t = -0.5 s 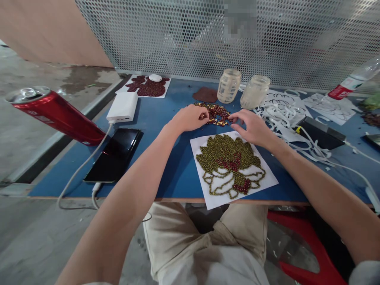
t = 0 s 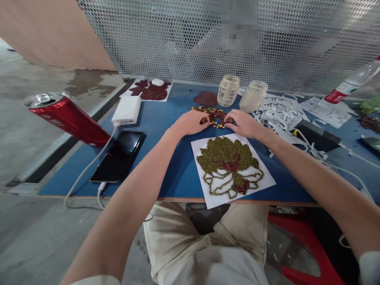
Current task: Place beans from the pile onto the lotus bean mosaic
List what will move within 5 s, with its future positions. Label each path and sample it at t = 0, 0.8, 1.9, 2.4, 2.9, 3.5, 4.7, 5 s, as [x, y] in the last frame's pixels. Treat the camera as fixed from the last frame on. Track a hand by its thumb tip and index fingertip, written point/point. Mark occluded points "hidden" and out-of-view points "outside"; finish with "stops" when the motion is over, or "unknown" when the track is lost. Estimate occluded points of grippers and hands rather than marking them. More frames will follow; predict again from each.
small red bean: hidden [229, 123] [217, 167] [217, 165] [216, 166] hidden hidden hidden
small red bean: hidden hidden hidden hidden hidden [229, 127] [217, 169] [218, 167]
right hand: [225, 125]/[225, 125] [230, 125]/[230, 126] [218, 168]/[221, 171] [218, 166]/[220, 166] [216, 167]/[220, 165] [231, 127]/[230, 128] [217, 169]/[221, 171] [218, 168]/[221, 167]

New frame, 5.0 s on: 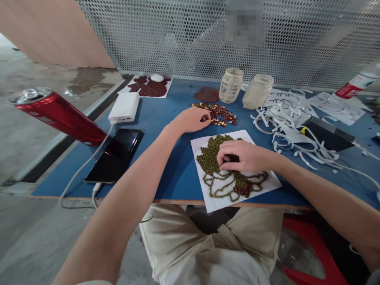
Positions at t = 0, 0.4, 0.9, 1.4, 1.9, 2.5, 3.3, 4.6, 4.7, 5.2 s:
small red bean: hidden hidden hidden hidden hidden [234, 126] [220, 171] hidden hidden hidden
right hand: [219, 168]/[223, 167] [217, 170]/[222, 170] [226, 134]/[228, 137] [233, 125]/[223, 120] [233, 125]/[228, 124] [235, 127]/[235, 131] [217, 172]/[223, 174] [232, 129]/[233, 132] [239, 122]/[238, 124] [238, 122]/[234, 124]

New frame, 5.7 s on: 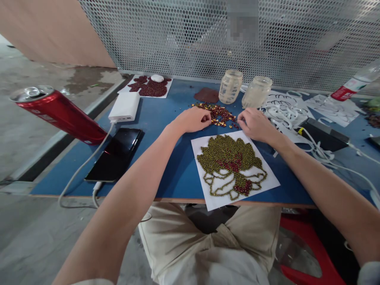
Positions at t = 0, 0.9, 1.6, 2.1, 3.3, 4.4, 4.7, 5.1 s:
small red bean: [238, 120] [219, 170] [220, 166] hidden hidden hidden hidden hidden
small red bean: hidden hidden hidden hidden hidden hidden [239, 123] [221, 169]
right hand: [239, 121]/[237, 124] [218, 168]/[222, 173] [219, 166]/[223, 169] [225, 149]/[228, 152] [217, 172]/[224, 165] [242, 123]/[242, 124] [239, 124]/[240, 127] [220, 172]/[225, 172]

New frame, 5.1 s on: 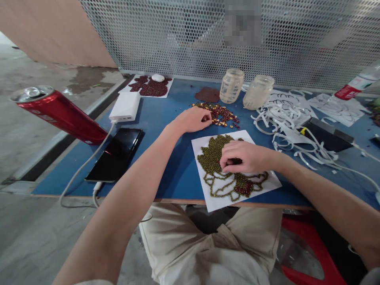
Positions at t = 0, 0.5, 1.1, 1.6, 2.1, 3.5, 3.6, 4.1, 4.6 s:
small red bean: hidden hidden hidden hidden [238, 120] [222, 168] [222, 168] hidden hidden
right hand: [221, 172]/[226, 172] [221, 169]/[225, 169] [219, 170]/[225, 168] [243, 117]/[242, 119] [239, 122]/[237, 123] [221, 171]/[226, 167] [221, 171]/[226, 167] [239, 121]/[239, 123] [232, 126]/[231, 127]

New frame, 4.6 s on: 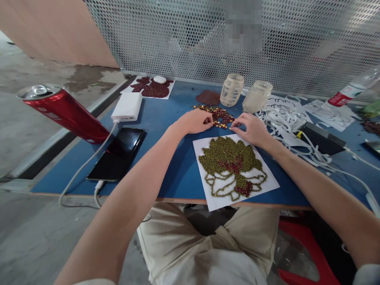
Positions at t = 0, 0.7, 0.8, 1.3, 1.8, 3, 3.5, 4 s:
small red bean: [231, 127] [226, 170] [226, 169] [224, 168] hidden hidden hidden hidden
small red bean: hidden hidden hidden hidden hidden hidden [229, 127] [227, 153]
left hand: [211, 125]/[210, 126] [210, 124]/[210, 126] [210, 124]/[210, 126] [210, 124]/[210, 126] [210, 124]/[210, 126] [216, 126]/[220, 126] [218, 127]/[222, 129] [214, 126]/[218, 126]
right hand: [232, 129]/[231, 130] [226, 171]/[230, 173] [226, 170]/[229, 172] [223, 172]/[229, 170] [237, 126]/[239, 132] [231, 127]/[224, 126] [230, 129]/[229, 130] [226, 153]/[230, 154]

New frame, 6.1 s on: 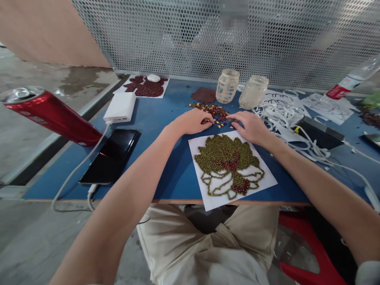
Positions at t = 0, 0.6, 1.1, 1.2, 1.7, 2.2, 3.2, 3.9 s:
small red bean: hidden hidden [228, 125] [229, 124] [221, 169] [220, 169] hidden hidden
small red bean: hidden hidden hidden hidden hidden hidden [222, 118] [230, 142]
right hand: [232, 124]/[224, 121] [228, 124]/[224, 126] [229, 125]/[229, 129] [229, 126]/[229, 130] [220, 170]/[225, 172] [218, 173]/[224, 170] [223, 119]/[222, 120] [232, 144]/[234, 145]

